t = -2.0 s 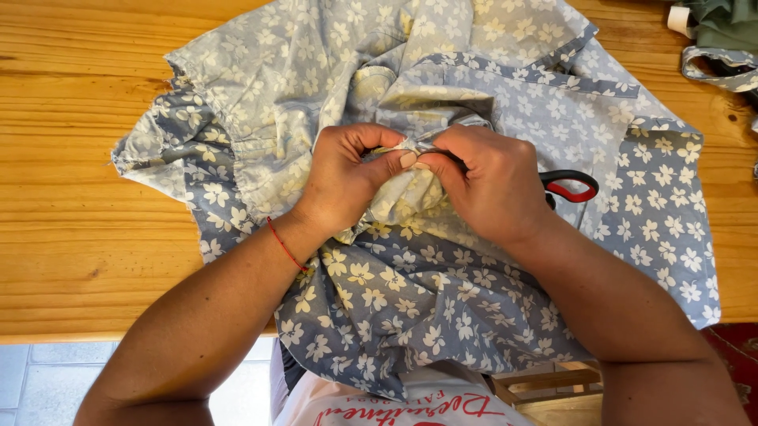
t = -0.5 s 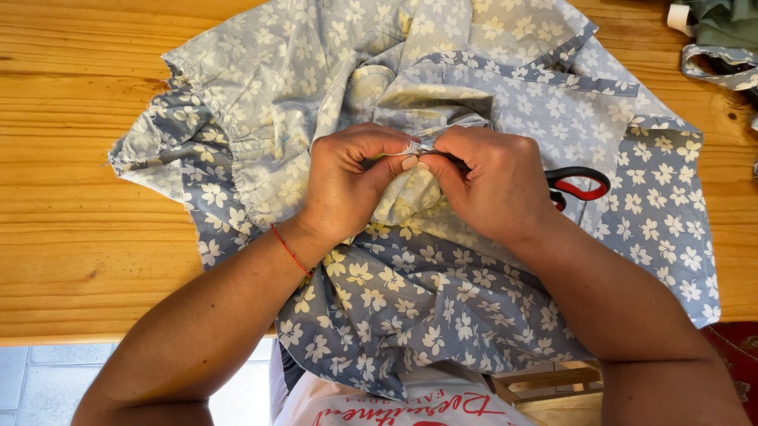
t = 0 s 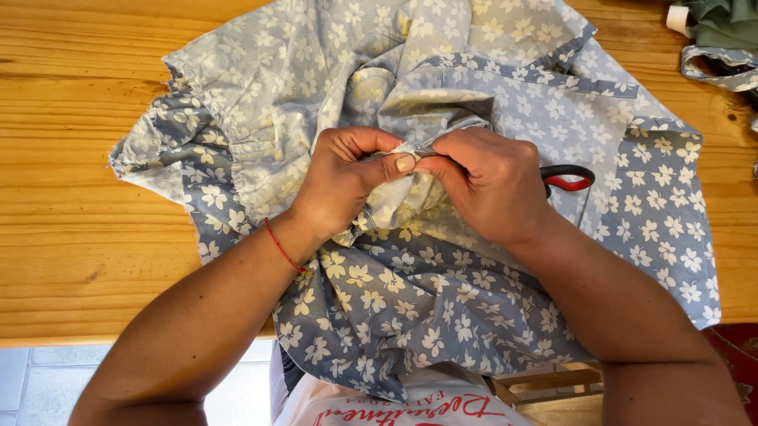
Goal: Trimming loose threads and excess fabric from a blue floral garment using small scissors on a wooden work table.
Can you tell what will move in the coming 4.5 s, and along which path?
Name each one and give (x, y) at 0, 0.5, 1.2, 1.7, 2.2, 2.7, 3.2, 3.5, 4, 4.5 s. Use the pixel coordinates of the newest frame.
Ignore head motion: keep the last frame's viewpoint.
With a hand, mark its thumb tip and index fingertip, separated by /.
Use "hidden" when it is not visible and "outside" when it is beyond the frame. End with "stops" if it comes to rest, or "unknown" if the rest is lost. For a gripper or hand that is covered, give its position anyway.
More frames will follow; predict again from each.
scissors with black and red handles: (544, 175) (546, 176) (547, 179) (526, 160) (534, 163) (542, 158) (532, 160) (516, 167) (544, 164) (563, 164)
left hand: (415, 160)/(411, 149) (414, 160)/(407, 147) (420, 159)/(415, 150) (415, 155)/(410, 142) (411, 155)/(418, 155) (408, 153)/(413, 151) (410, 154)/(417, 153) (402, 148)/(406, 144) (386, 148)/(410, 138) (376, 138)/(401, 142)
right hand: (418, 149)/(433, 158) (418, 152)/(436, 159) (422, 151)/(439, 159) (420, 147)/(437, 125) (412, 153)/(427, 150) (441, 130)/(457, 134) (419, 149)/(435, 154) (412, 172)/(428, 173) (441, 152)/(432, 121) (457, 128)/(459, 131)

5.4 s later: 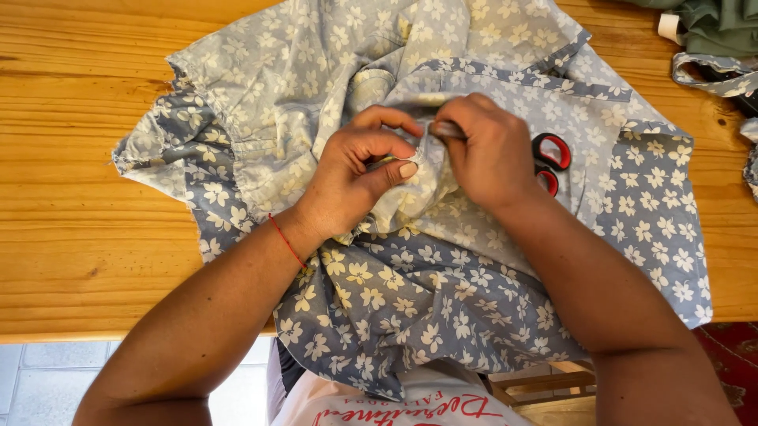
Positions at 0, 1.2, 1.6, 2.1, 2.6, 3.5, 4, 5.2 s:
scissors with black and red handles: (535, 154) (545, 170) (547, 172) (544, 172) (546, 175) (548, 174) (541, 172) (546, 177)
left hand: (418, 165)/(419, 163) (408, 160)/(410, 150) (408, 158)/(416, 150) (407, 157)/(415, 150) (405, 156)/(416, 152) (413, 162)/(416, 151) stops
right hand: (440, 125)/(441, 129) (418, 154)/(434, 164) (422, 154)/(435, 163) (419, 156)/(431, 163) (418, 156)/(433, 163) (420, 156)/(437, 158) (417, 154)/(432, 158) (418, 160)/(435, 165)

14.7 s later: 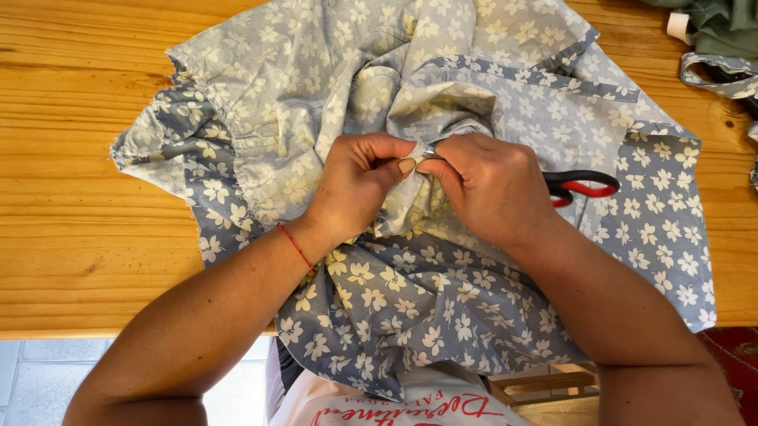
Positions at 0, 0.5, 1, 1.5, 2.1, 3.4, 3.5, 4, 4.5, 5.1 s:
scissors with black and red handles: (551, 181) (553, 183) (548, 179) (553, 183) (546, 175) (541, 156) (541, 156) (562, 149) (539, 149) (557, 162)
right hand: (420, 159)/(441, 164) (422, 156)/(444, 163) (420, 157)/(441, 164) (424, 163)/(444, 169) (419, 160)/(441, 165) (435, 144)/(428, 151) (432, 147)/(426, 152) (472, 124)/(464, 131) (438, 138)/(435, 148) (451, 139)/(468, 71)

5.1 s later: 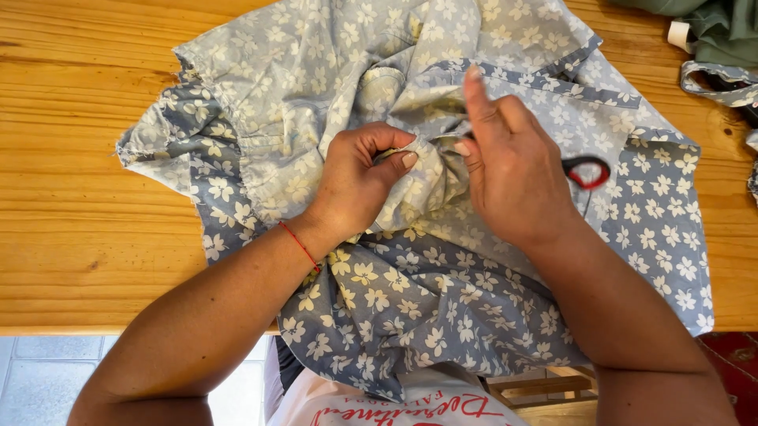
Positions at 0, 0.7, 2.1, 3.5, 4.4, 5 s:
scissors with black and red handles: (561, 166) (554, 180) (550, 181) (558, 182) (556, 178) (555, 177)
left hand: (416, 154)/(418, 145) (413, 157)/(421, 148) (420, 159)/(426, 151) (422, 161)/(429, 149) (430, 167)/(435, 154) (427, 161)/(430, 151)
right hand: (457, 142)/(475, 75) (432, 154)/(439, 157) (428, 152)/(440, 157) (431, 155)/(448, 161) (431, 158)/(447, 161) (429, 155)/(452, 158)

